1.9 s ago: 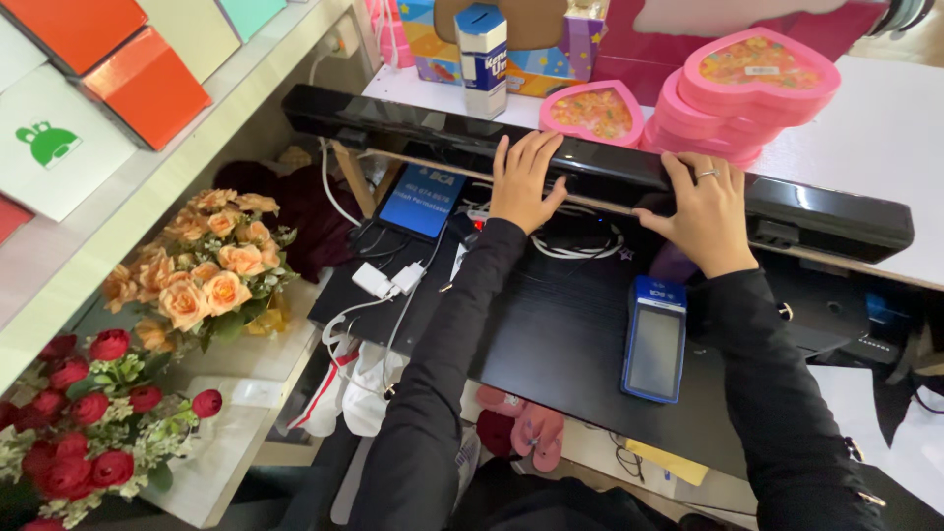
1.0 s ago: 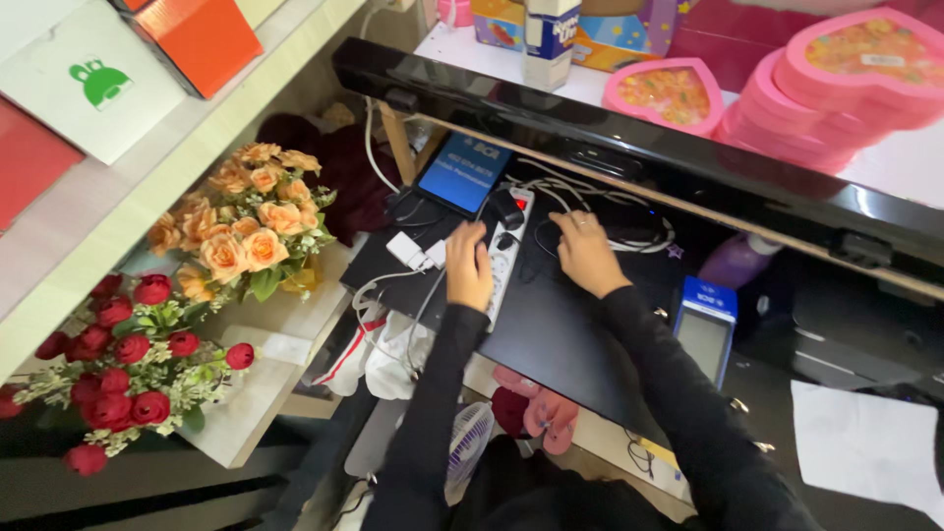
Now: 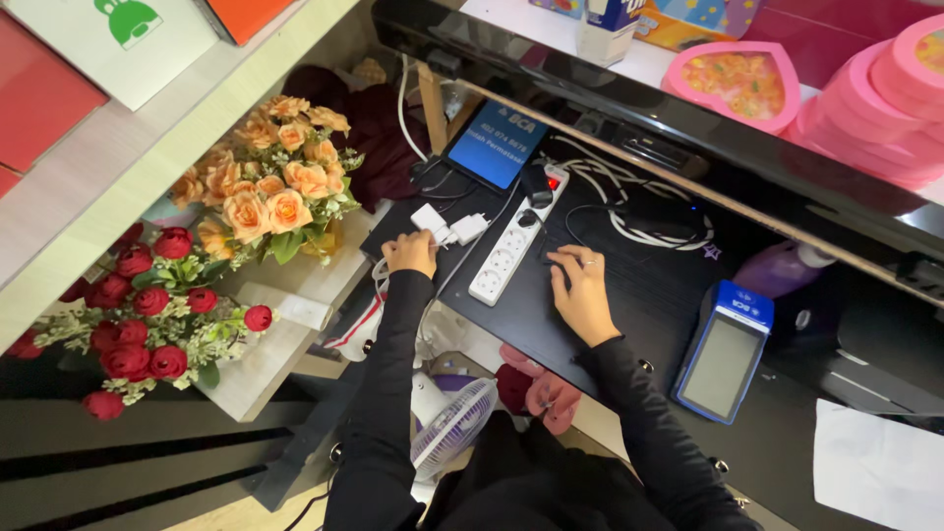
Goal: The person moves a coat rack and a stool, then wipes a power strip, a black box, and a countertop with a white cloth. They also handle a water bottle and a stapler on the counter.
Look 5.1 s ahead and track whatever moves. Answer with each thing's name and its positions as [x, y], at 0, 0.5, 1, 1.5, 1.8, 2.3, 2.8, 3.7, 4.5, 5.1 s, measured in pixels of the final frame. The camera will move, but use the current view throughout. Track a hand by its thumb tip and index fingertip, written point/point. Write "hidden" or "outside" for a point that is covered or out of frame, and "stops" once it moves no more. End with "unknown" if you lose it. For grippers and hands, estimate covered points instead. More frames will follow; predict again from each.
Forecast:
white charger with cable: [468, 229] [443, 195] [447, 236] [706, 357] [850, 456] outside outside [642, 342] [812, 439] outside
white wiping tissue: [881, 469] [881, 469] [881, 469] [881, 469] [881, 469] [881, 469] [881, 469] [881, 469] [881, 469] [920, 429]
left hand: [433, 246]/[429, 243] [421, 202]/[420, 201] [435, 235]/[430, 235] [607, 350]/[650, 342] [887, 455]/outside outside [851, 379]/[896, 378] [665, 234]/[677, 224] [731, 265]/[739, 262] outside
right hand: [554, 272]/[551, 257] [480, 257]/[485, 221] [433, 246]/[446, 220] [668, 324]/[672, 327] [746, 416]/[749, 396] [819, 508]/[838, 489] [921, 324]/[923, 322] [695, 156]/[711, 115] [873, 359]/[883, 347] outside

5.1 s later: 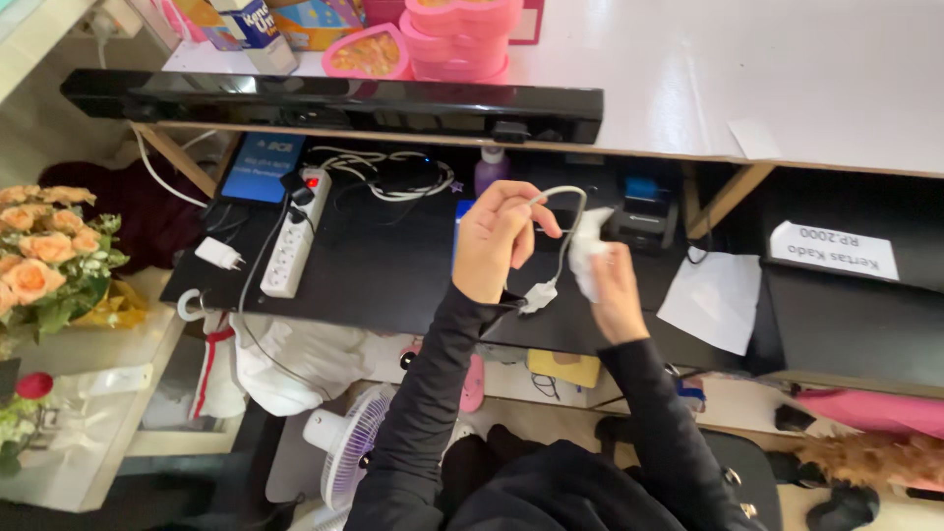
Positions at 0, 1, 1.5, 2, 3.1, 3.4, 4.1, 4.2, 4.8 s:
white charger with cable: [540, 296] [607, 325] [591, 382] [574, 385] [521, 466] [487, 491] outside [476, 506] [585, 368]
white wiping tissue: [588, 248] [574, 340] [600, 382] [567, 348] [620, 321] [638, 307] [674, 263] [663, 268] [617, 287]
left hand: [522, 209]/[537, 200] [579, 347]/[597, 328] [608, 407]/[583, 374] [596, 405]/[577, 374] [524, 459]/[508, 439] [486, 474]/[466, 458] [455, 485]/[430, 469] [478, 465]/[448, 448] [622, 361]/[617, 356]
right hand: [595, 258]/[593, 256] [591, 373]/[585, 353] [614, 329]/[594, 339] [596, 354]/[576, 353] [664, 320]/[634, 316] [681, 305]/[649, 299] [731, 268]/[694, 260] [720, 272]/[685, 266] [659, 305]/[634, 302]

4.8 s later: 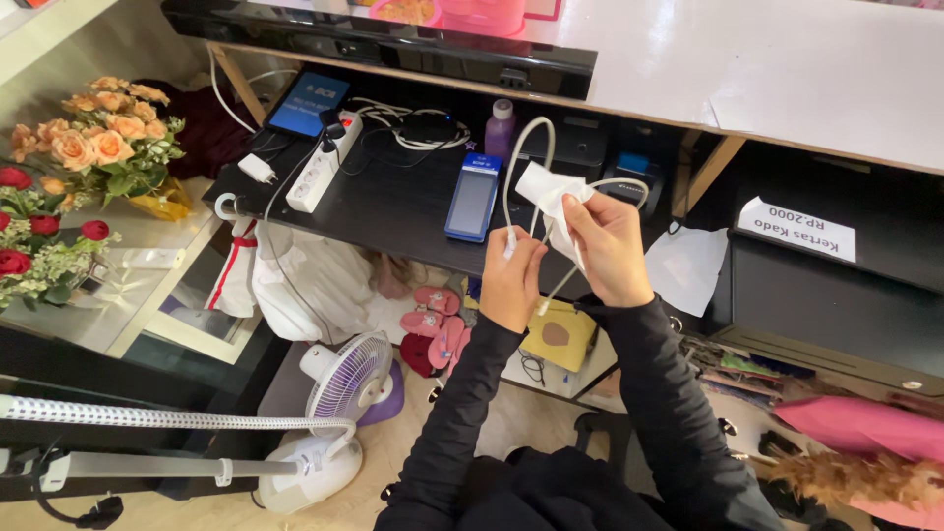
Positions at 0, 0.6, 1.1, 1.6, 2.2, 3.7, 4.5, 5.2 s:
white charger with cable: [510, 248] [497, 271] [539, 215] [511, 260] [431, 261] [377, 190] stops
white wiping tissue: [555, 201] [609, 123] [566, 166] [619, 154] [658, 185] [423, 185] [433, 190] [444, 68]
left hand: [541, 249]/[539, 246] [519, 268]/[517, 264] [558, 222]/[559, 218] [523, 259]/[522, 264] [436, 232]/[435, 254] [363, 165]/[369, 173] [404, 190]/[384, 171] [418, 130]/[412, 112]
right hand: [571, 199]/[555, 198] [625, 116]/[608, 126] [577, 162]/[567, 175] [661, 122]/[638, 118] [666, 163]/[682, 163] [417, 170]/[422, 156] [429, 155]/[423, 136] [459, 67]/[464, 41]

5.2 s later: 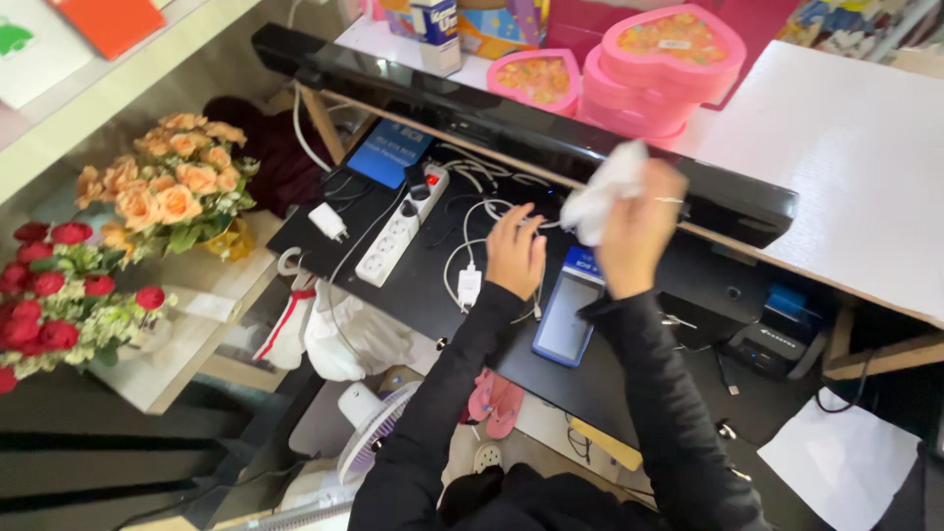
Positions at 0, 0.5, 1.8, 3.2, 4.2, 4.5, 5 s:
white wiping tissue: [603, 195] [763, 183] [659, 157] [337, 63] [639, 149] [764, 183] outside
left hand: [541, 241]/[537, 219] [594, 183]/[574, 137] [525, 168]/[517, 130] [327, 113]/[309, 90] [627, 196]/[621, 158] [712, 233]/[706, 191] [806, 314]/[833, 289]
right hand: [625, 196]/[642, 167] [705, 205]/[760, 182] [593, 193]/[636, 151] [327, 105]/[315, 83] [621, 192]/[615, 164] [743, 215]/[747, 185] outside

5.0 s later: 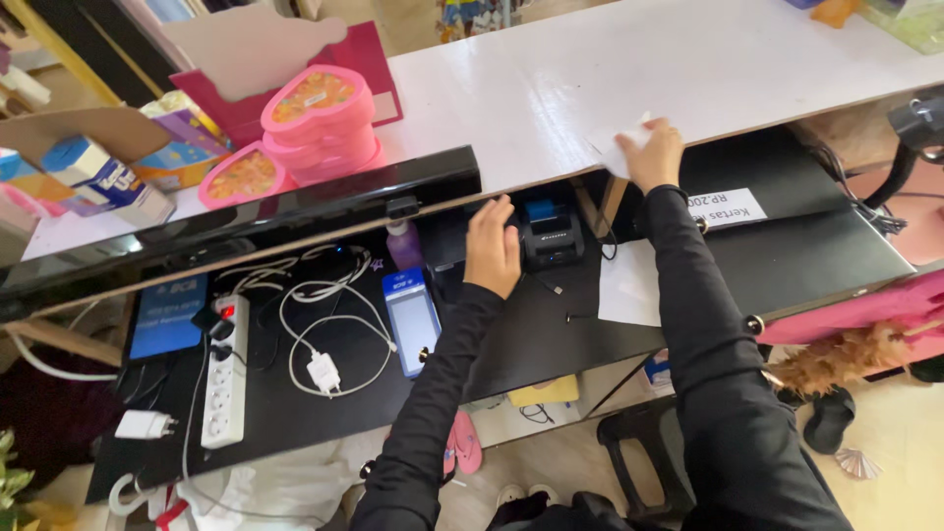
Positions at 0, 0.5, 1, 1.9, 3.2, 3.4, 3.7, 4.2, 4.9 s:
white wiping tissue: [625, 149] [647, 158] [686, 269] [553, 327] [607, 287] [541, 316] [484, 316] [478, 354] [515, 322]
flat white tissue sheet: [630, 283] [630, 283] [629, 284] [487, 335] [557, 331] [569, 319] stops
small white and pink tag card: hidden hidden hidden [592, 285] [532, 307] [523, 310] [451, 361] [442, 366] [464, 339]
left hand: [512, 229]/[510, 204] [581, 257]/[583, 237] [646, 342]/[653, 318] [544, 340]/[544, 313] [573, 326]/[563, 314] [526, 322]/[524, 319] [442, 365]/[445, 366] [426, 371]/[429, 370] [456, 343]/[452, 344]
right hand: [617, 135]/[648, 121] [641, 165]/[637, 144] [686, 278]/[692, 267] [572, 341]/[555, 318] [595, 303]/[618, 282] [534, 329]/[544, 307] [489, 329]/[492, 312] [495, 358]/[473, 345] [537, 332]/[519, 313]

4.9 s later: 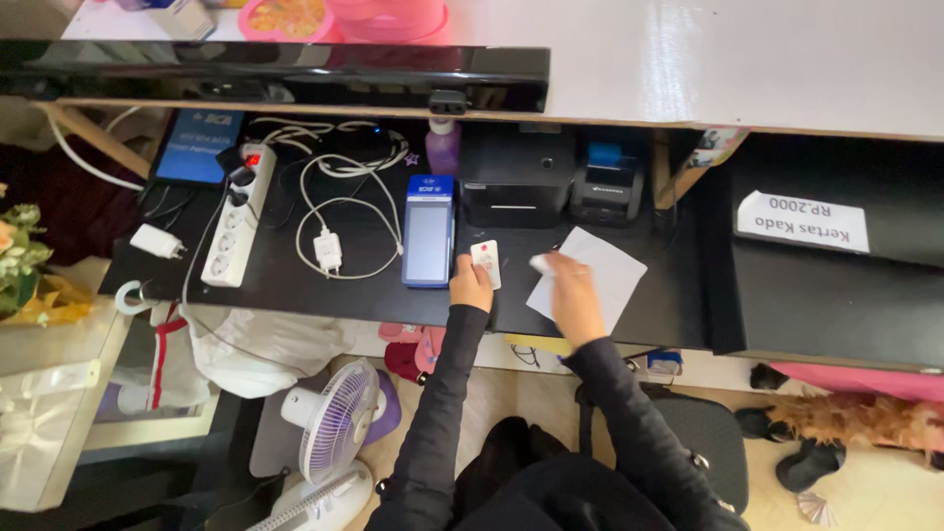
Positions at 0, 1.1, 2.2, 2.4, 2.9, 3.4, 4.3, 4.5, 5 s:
white wiping tissue: [541, 264] [800, 305] outside [847, 282] [826, 183] outside outside outside [892, 193]
small white and pink tag card: [485, 263] [517, 257] stops
black laptop with paper price label: [844, 201] [844, 201] [844, 201] [844, 201] [844, 201] [843, 180] [865, 248] [863, 256] [847, 256]
left hand: [476, 265]/[472, 264] [660, 288]/[643, 266] [729, 265]/[704, 254] [721, 222]/[703, 214] [726, 199]/[710, 191] [724, 205]/[713, 193] [762, 294]/[752, 276] [766, 302]/[756, 280] [768, 303]/[755, 277]
right hand: [561, 282]/[549, 256] [805, 327]/[799, 291] outside [848, 312]/[858, 276] [792, 206]/[815, 165] outside outside outside [855, 201]/[890, 179]

